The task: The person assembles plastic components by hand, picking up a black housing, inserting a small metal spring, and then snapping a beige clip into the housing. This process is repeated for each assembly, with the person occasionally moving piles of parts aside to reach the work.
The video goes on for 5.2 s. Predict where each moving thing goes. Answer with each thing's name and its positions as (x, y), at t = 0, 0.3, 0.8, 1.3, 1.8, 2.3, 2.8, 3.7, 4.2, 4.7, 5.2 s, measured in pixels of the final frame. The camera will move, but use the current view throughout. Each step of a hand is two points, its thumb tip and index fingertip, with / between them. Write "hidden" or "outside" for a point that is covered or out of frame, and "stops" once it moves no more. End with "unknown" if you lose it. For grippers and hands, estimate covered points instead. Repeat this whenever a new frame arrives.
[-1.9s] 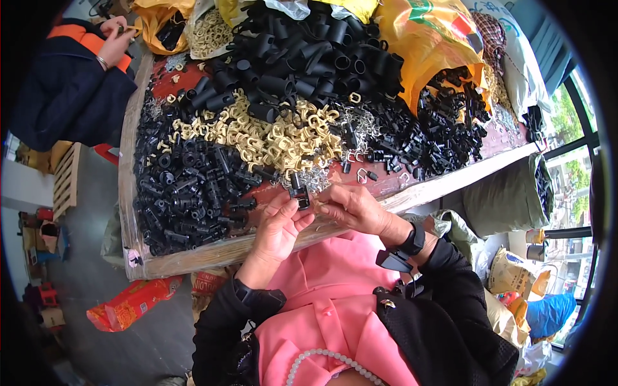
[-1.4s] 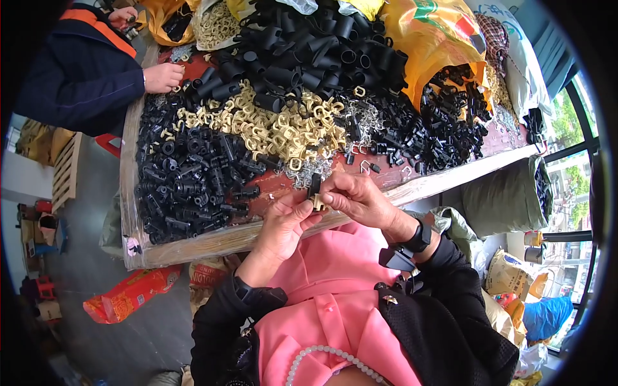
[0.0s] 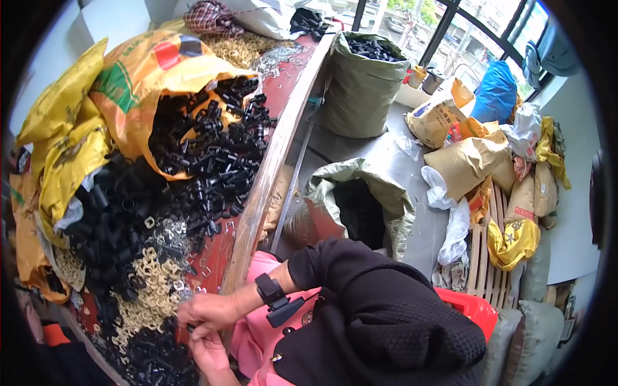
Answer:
black plastic housing: (190, 328) (195, 326) (204, 323) (201, 323) (198, 324) (203, 325) (190, 334) (192, 346) (188, 347) (192, 337) (202, 338)
beige plastic clip: hidden hidden hidden hidden (203, 329) (198, 334) (194, 339) (195, 349) (191, 350) (195, 344) hidden
black plastic tube sleeve: hidden hidden hidden hidden hidden hidden hidden hidden (148, 257) (194, 324) (204, 328)
left hand: (192, 335)/(192, 323) (193, 330)/(196, 318) (196, 328)/(202, 321) (198, 330)/(202, 319) (192, 331)/(198, 319) (193, 337)/(199, 324) (189, 343)/(189, 332) (188, 357)/(191, 346) (186, 355)/(185, 345) (187, 347)/(187, 337) (200, 341)/(199, 330)
right hand: (199, 340)/(191, 328) (206, 338)/(197, 323) (213, 339)/(202, 319) (213, 332)/(208, 320) (237, 268)/(216, 245) (429, 109)/(428, 112) (206, 190)/(197, 183) (150, 251)/(145, 247) (151, 272)/(150, 256) (204, 327)/(183, 320) (216, 329)/(193, 328)

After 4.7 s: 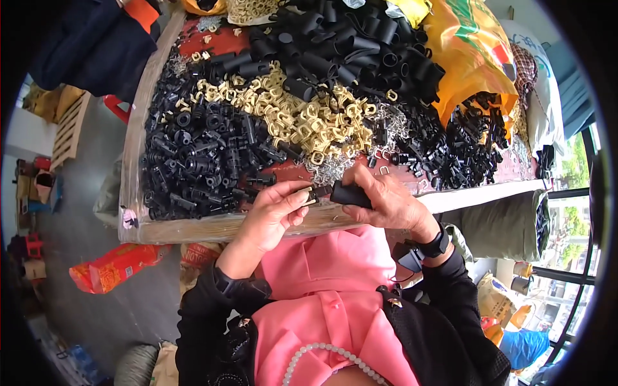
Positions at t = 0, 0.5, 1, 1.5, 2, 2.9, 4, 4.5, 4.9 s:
black plastic housing: (318, 193) (318, 203) (316, 198) (314, 193) (323, 206) hidden hidden hidden hidden
black plastic tube sleeve: (351, 195) (342, 205) (345, 216) (337, 202) (346, 219) (363, 248) hidden hidden hidden
black plastic housing: hidden hidden hidden hidden hidden hidden hidden (296, 166) (345, 185)
left hand: (301, 191)/(309, 185) (316, 204)/(321, 194) (327, 211)/(330, 201) (324, 206)/(318, 173) (332, 218)/(322, 166) (372, 217)/(372, 170) (274, 165)/(276, 158) (281, 167)/(286, 159) (333, 191)/(343, 185)
right hand: (351, 208)/(349, 180) (346, 218)/(337, 193) (341, 228)/(334, 200) (332, 220)/(329, 182) (340, 252)/(327, 187) (350, 267)/(351, 233) (398, 169)/(403, 165) (401, 172)/(404, 168) (365, 195)/(367, 189)

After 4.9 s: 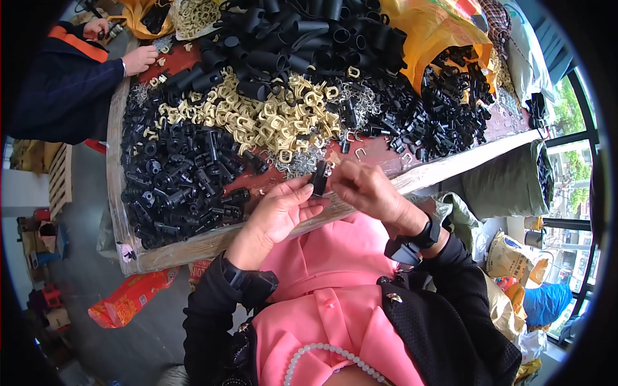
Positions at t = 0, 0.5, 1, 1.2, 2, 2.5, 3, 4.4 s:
black plastic housing: (319, 179) (326, 196) (322, 196) (320, 197) (325, 191) (327, 181) (325, 175) (331, 194)
small metal spring: (329, 169) (325, 185) (322, 200) (319, 202) hidden hidden hidden hidden
left hand: (307, 188)/(318, 179) (319, 205)/(330, 190) (310, 201)/(325, 191) (306, 202)/(321, 195) (312, 198)/(323, 189) (314, 191)/(327, 182) (311, 184)/(325, 172) (318, 200)/(330, 196)
right hand: (341, 186)/(342, 179) (334, 211)/(335, 204) (342, 198)/(338, 187) (364, 166)/(360, 155) (368, 173)/(364, 158) (344, 173)/(340, 179) (336, 171)/(330, 171) (343, 191)/(344, 187)

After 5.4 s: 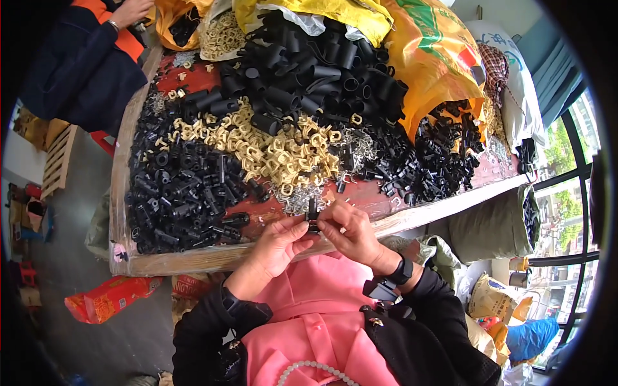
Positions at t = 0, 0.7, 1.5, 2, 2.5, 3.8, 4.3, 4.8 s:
black plastic housing: (312, 216) (310, 225) (281, 197) (303, 218) (304, 216) (301, 223) (301, 211) (315, 230)
beige plastic clip: hidden hidden hidden (314, 223) (318, 222) (301, 227) (302, 217) (290, 216)
left hand: (303, 225)/(310, 217) (303, 233)/(309, 229) (276, 208)/(280, 201) (295, 234)/(302, 220) (296, 224)/(301, 216) (295, 227)/(303, 225) (295, 216)/(303, 214) (308, 234)/(315, 227)
right hand: (324, 225)/(327, 220) (316, 237)/(319, 234) (298, 201)/(304, 200) (318, 217)/(315, 222) (326, 214)/(324, 216) (337, 212)/(337, 209) (344, 194)/(341, 185) (319, 242)/(320, 224)

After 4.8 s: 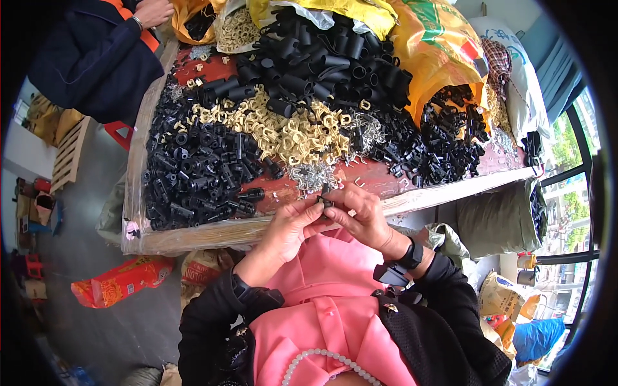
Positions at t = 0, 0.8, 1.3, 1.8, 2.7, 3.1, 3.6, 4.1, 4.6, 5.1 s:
black plastic housing: (324, 202) (285, 182) (271, 179) (308, 195) (300, 200) hidden hidden hidden hidden hidden
beige plastic clip: (300, 191) (282, 189) (269, 185) hidden hidden hidden hidden hidden hidden hidden
black plastic tube sleeve: hidden (278, 104) (318, 138) (332, 196) (325, 206) (335, 219) (441, 210) hidden hidden hidden
black plastic housing: hidden hidden hidden hidden hidden hidden hidden hidden (250, 173) (277, 195)
left hand: (318, 205)/(324, 200) (277, 189)/(285, 186) (263, 181)/(269, 173) (308, 200)/(310, 189) (310, 204)/(307, 182) (318, 210)/(315, 186) (281, 192)/(272, 169) (266, 198)/(267, 184) (248, 176)/(246, 165) (271, 200)/(265, 192)
right hand: (328, 213)/(329, 195) (284, 113)/(284, 103) (323, 151)/(313, 125) (333, 212)/(322, 183) (328, 231)/(314, 176) (340, 251)/(303, 204) (429, 212)/(436, 204) (453, 240)/(460, 234) (346, 177)/(347, 169) (337, 173)/(338, 169)

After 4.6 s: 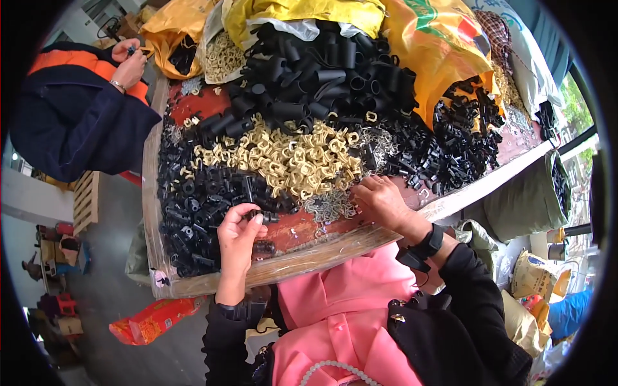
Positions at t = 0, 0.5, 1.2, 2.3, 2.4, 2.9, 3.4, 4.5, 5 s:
black plastic housing: (262, 216) (292, 235) (319, 229) (331, 227) (329, 226) (313, 222) (316, 225) (316, 218) (318, 229)
left hand: (260, 219)/(256, 209) (287, 241)/(280, 233) (310, 225)/(318, 218) (348, 232)/(345, 225) (346, 229)/(342, 224) (329, 221)/(325, 218) (327, 226)/(320, 218) (326, 218)/(321, 210) (333, 233)/(330, 224)
right hand: (361, 200)/(360, 192) (352, 196)/(352, 191) (354, 194)/(353, 190) (346, 225)/(344, 220) (346, 223)/(344, 219) (345, 210)/(347, 203) (344, 206)/(348, 203) (331, 213)/(333, 221) (339, 226)/(340, 230)

